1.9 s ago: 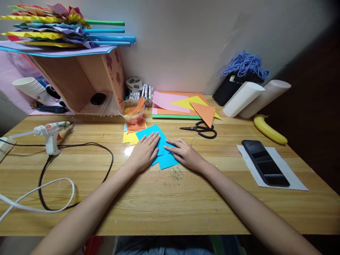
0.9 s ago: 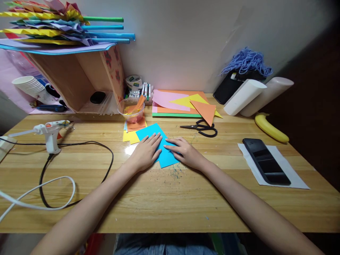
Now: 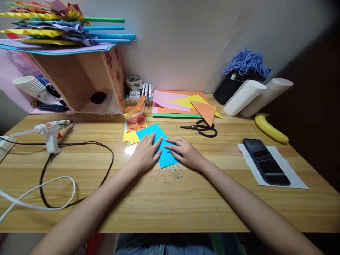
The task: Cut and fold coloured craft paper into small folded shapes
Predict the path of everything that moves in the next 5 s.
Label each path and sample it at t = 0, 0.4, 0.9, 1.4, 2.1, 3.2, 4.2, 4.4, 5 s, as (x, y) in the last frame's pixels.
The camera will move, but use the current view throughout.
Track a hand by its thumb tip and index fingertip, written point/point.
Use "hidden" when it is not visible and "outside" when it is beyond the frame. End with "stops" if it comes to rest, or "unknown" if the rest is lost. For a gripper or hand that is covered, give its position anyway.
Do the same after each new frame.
left hand: (162, 151)/(163, 138) (163, 152)/(162, 138) (163, 152)/(157, 135) (163, 152)/(156, 135) (165, 158)/(164, 140) (162, 149)/(156, 134) (158, 144)/(159, 134) (156, 143)/(153, 135) (160, 144)/(156, 150)
right hand: (172, 152)/(164, 147) (171, 154)/(163, 146) (174, 153)/(168, 147) (183, 150)/(188, 156) (175, 148)/(170, 144) (185, 149)/(189, 155) (173, 150)/(175, 145) (174, 150)/(179, 149) (175, 146)/(176, 149)

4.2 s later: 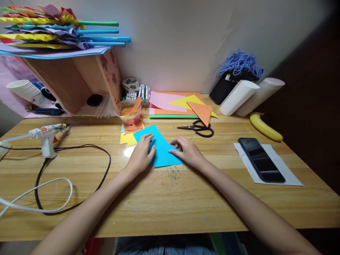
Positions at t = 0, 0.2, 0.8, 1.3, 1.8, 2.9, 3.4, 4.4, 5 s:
blue paper square: (165, 153) (163, 152) (164, 151) (160, 155) (164, 141) (159, 140) (172, 124) (182, 124) (182, 124)
blue paper square: (148, 131) (148, 131) (148, 131) (148, 131) (148, 131) (148, 131) (148, 131) (163, 150) (165, 149)
left hand: (155, 146)/(155, 136) (153, 145)/(149, 136) (157, 146)/(153, 152) (162, 149)/(155, 155) (167, 151)/(163, 150) (159, 150)/(154, 148) (143, 133)/(142, 131) (153, 141)/(149, 141) (152, 138)/(148, 146)
right hand: (170, 151)/(172, 146) (171, 151)/(176, 150) (171, 147)/(173, 150) (167, 154)/(171, 157) (173, 142)/(176, 146) (178, 140)/(178, 141) (178, 137)/(182, 141) (173, 144)/(178, 145) (176, 141)/(176, 146)

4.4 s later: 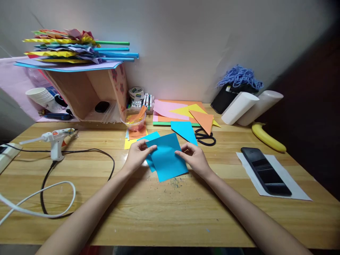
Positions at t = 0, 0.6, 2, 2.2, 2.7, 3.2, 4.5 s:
blue paper square: (167, 157) (168, 156) (167, 163) stops
left hand: (157, 147)/(153, 148) (155, 144)/(151, 152) (156, 154)/(155, 147) (154, 153)/(154, 147) (154, 152)/(156, 142) (158, 156)/(161, 146) (160, 158)/(159, 146)
right hand: (176, 151)/(181, 152) (179, 148)/(179, 153) (174, 165)/(165, 160) (174, 165)/(165, 162) (174, 166)/(165, 163) stops

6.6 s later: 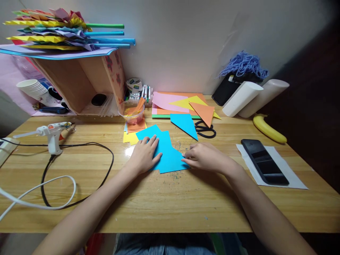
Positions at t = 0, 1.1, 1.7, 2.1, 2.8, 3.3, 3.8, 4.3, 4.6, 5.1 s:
blue paper square: (171, 157) (165, 154) (164, 161) (171, 146) (194, 125) stops
blue paper square: (164, 137) (164, 137) (164, 137) (164, 137) (166, 151) (172, 152) (167, 156) stops
left hand: (162, 154)/(160, 140) (162, 147)/(155, 155) (164, 154)/(152, 158) (157, 144)/(155, 146) (154, 140)/(153, 132) (159, 151)/(157, 140) (156, 151)/(157, 141) (155, 149)/(157, 142) (160, 151)/(162, 138) (165, 158)/(166, 141)
right hand: (184, 161)/(192, 165) (169, 153)/(172, 152) (172, 146)/(176, 152) (190, 130)/(191, 139) (184, 135)/(183, 132) (179, 141)/(175, 135) (171, 156)/(162, 151) (172, 158)/(163, 154) stops

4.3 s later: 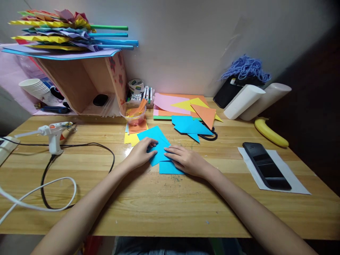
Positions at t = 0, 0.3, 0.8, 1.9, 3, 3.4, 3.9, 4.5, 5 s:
blue paper square: (168, 159) (168, 159) (168, 159) (174, 156) (167, 159) (167, 158) (165, 170) (162, 170) (160, 171)
left hand: (157, 151)/(158, 144) (161, 152)/(164, 140) (166, 160)/(168, 143) (160, 142)/(158, 149) (159, 142)/(161, 147) (165, 146)/(162, 146) (169, 160)/(166, 154) (167, 155)/(158, 161) (166, 155)/(151, 157)
right hand: (173, 160)/(165, 156) (173, 160)/(165, 156) (173, 161)/(165, 156) (178, 146)/(171, 141) (169, 165)/(162, 150) (171, 152)/(174, 157) (173, 153)/(175, 156) (171, 154)/(176, 158) (170, 155)/(175, 157)

